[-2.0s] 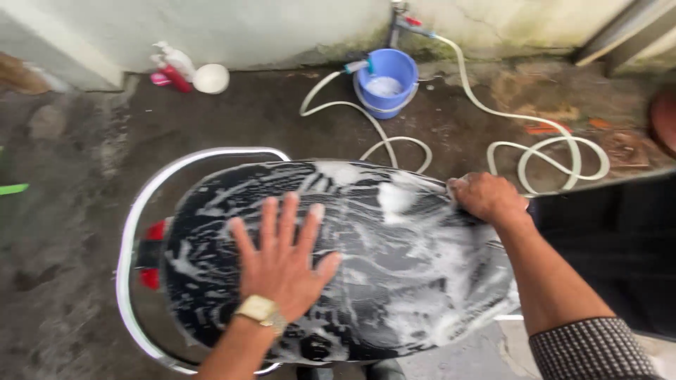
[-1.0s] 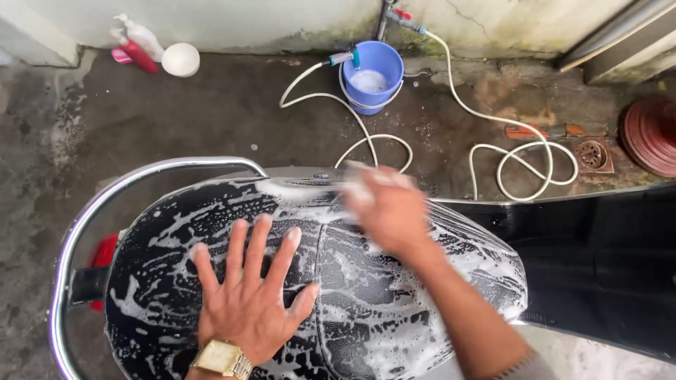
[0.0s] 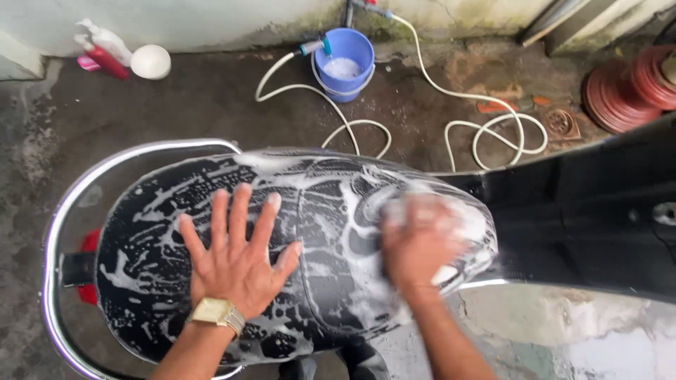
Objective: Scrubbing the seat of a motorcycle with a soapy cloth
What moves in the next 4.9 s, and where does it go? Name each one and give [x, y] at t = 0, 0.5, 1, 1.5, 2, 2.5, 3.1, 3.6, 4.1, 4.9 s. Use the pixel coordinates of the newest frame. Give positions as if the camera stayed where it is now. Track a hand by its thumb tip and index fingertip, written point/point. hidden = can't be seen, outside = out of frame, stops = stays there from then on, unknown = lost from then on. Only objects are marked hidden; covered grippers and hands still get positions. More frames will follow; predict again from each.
soapy white cloth: [425, 216] [331, 218] [401, 261] [462, 225] [274, 149] [405, 164] [413, 173] [424, 189] [319, 184] [148, 172]
left hand: [301, 252]/[276, 199] [282, 242]/[275, 198] [285, 243]/[277, 201] [338, 256]/[293, 197] [339, 267]/[302, 199] [338, 266]/[305, 198] [338, 264]/[307, 199] [334, 261]/[305, 199] [226, 273]/[196, 230] [200, 272]/[155, 255]
right hand: [388, 221]/[403, 201] [308, 239]/[315, 205] [368, 265]/[377, 234] [419, 224]/[437, 208] [268, 145]/[277, 141] [393, 161]/[399, 167] [400, 166]/[415, 166] [402, 188]/[420, 177] [299, 190]/[316, 167] [122, 195]/[129, 165]

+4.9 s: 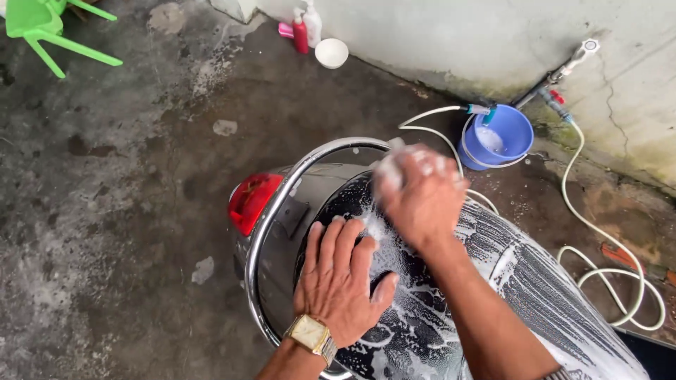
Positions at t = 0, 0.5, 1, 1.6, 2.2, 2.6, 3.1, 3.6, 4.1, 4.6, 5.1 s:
soapy white cloth: [399, 171] [405, 206] [376, 195] [345, 178] [369, 175] [375, 178] [427, 181] [450, 194] [454, 221] [463, 219] [471, 225]
right hand: [372, 178]/[383, 155] [389, 212]/[406, 168] [359, 184]/[371, 168] [323, 175]/[341, 163] [355, 185]/[353, 179] [362, 164]/[372, 175] [416, 166]/[427, 173] [453, 181]/[460, 180] [446, 209]/[464, 195] [442, 217]/[466, 202] [460, 218]/[478, 206]

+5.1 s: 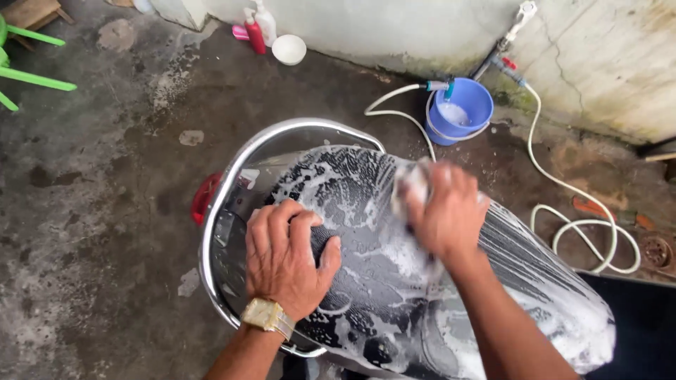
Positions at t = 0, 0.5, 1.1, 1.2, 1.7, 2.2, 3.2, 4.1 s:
soapy white cloth: [417, 187] [412, 222] [414, 222] [429, 214] [429, 218] [422, 211] [344, 201] [280, 181]
left hand: [335, 240]/[314, 222] [333, 242]/[313, 225] [335, 243]/[314, 223] [335, 241]/[315, 222] [335, 243]/[315, 224] [334, 240]/[317, 222] [316, 234]/[308, 224] [262, 273]/[251, 247]
right hand: [404, 181]/[424, 168] [401, 220]/[422, 195] [399, 217]/[420, 195] [410, 208]/[430, 191] [409, 223]/[431, 206] [400, 212]/[421, 194] [322, 208]/[339, 178] [254, 187]/[275, 169]

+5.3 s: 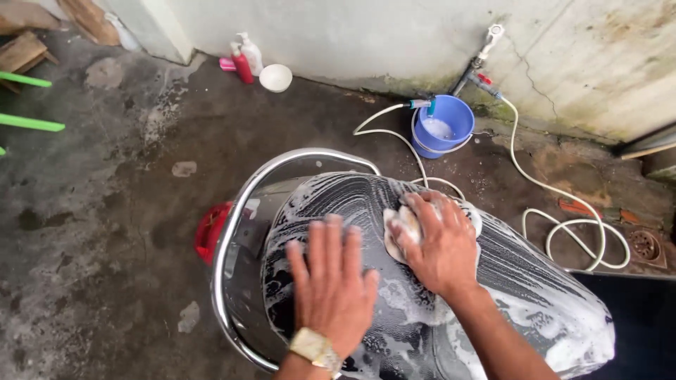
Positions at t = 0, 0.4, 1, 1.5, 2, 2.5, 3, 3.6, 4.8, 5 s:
soapy white cloth: [410, 227] [436, 224] [470, 230] [493, 236] [491, 271] [500, 247] [501, 258] [503, 254] [521, 272] [533, 278]
left hand: [379, 274]/[356, 230] [417, 290]/[398, 238] [455, 296]/[435, 242] [464, 293]/[442, 238] stops
right hand: [398, 221]/[409, 194] [429, 220]/[438, 201] [468, 223]/[478, 213] [481, 236]/[501, 224] [478, 263]/[497, 244] [494, 240]/[507, 230] [487, 254]/[505, 236] [492, 251]/[509, 235] [516, 270]/[531, 250] [522, 271]/[538, 255]

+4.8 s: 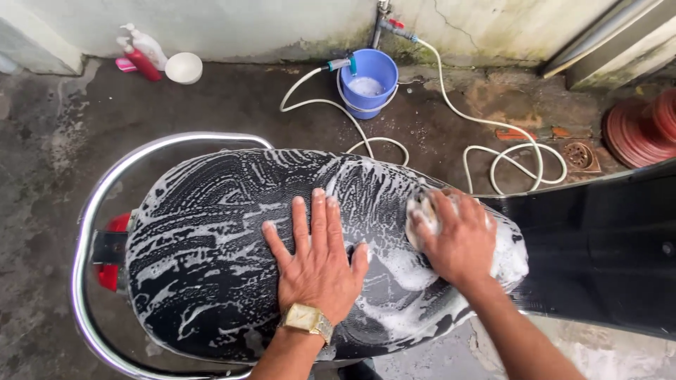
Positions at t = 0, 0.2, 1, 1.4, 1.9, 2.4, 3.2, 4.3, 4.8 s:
soapy white cloth: [429, 216] [439, 220] [436, 234] [434, 247] [357, 266] [276, 311] [305, 339] [525, 283] [328, 343]
left hand: [367, 249]/[333, 201] [368, 249]/[334, 202] [367, 252]/[340, 205] [361, 289]/[353, 235] [244, 268]/[233, 213] [226, 270]/[211, 221] [234, 306]/[208, 223] [244, 308]/[209, 224] [237, 314]/[206, 223]
right hand: [422, 216]/[435, 192] [427, 216]/[442, 196] [425, 230]/[440, 210] [417, 241]/[432, 221] [347, 264]/[365, 240] [272, 310]/[282, 279] [313, 326]/[349, 327] [544, 286]/[533, 280] [341, 344]/[364, 344]

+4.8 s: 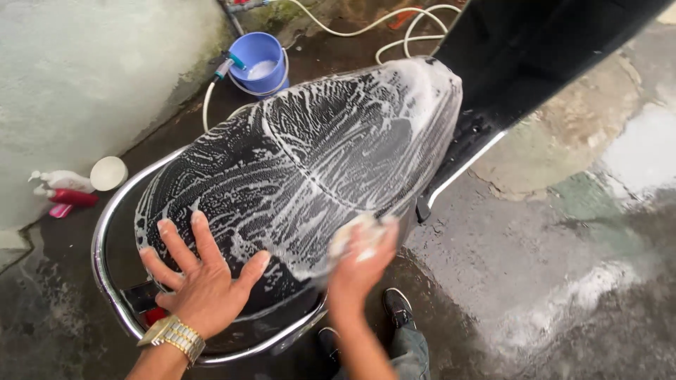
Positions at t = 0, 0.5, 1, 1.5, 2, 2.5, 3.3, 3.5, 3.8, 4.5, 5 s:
soapy white cloth: [357, 236] [318, 241] [270, 277] [214, 256] [212, 223] [182, 231] [194, 258] [173, 244] [182, 234] [220, 150] [207, 151]
left hand: [266, 252]/[194, 216] [255, 261]/[199, 218] [206, 250]/[198, 216] [151, 270]/[174, 237] [241, 204]/[211, 191] [177, 214]/[147, 212] [176, 242]/[136, 247] [152, 227]/[126, 235] [165, 218]/[135, 226] [216, 130]/[204, 137] [194, 122]/[197, 147]
right hand: [365, 227]/[384, 219] [325, 240]/[348, 222] [256, 276]/[272, 241] [183, 276]/[186, 237] [274, 186]/[264, 150] [281, 184]/[277, 135] [284, 179]/[281, 132] [280, 180]/[278, 132] [283, 180]/[280, 131] [293, 180]/[289, 137] [302, 187]/[299, 142]

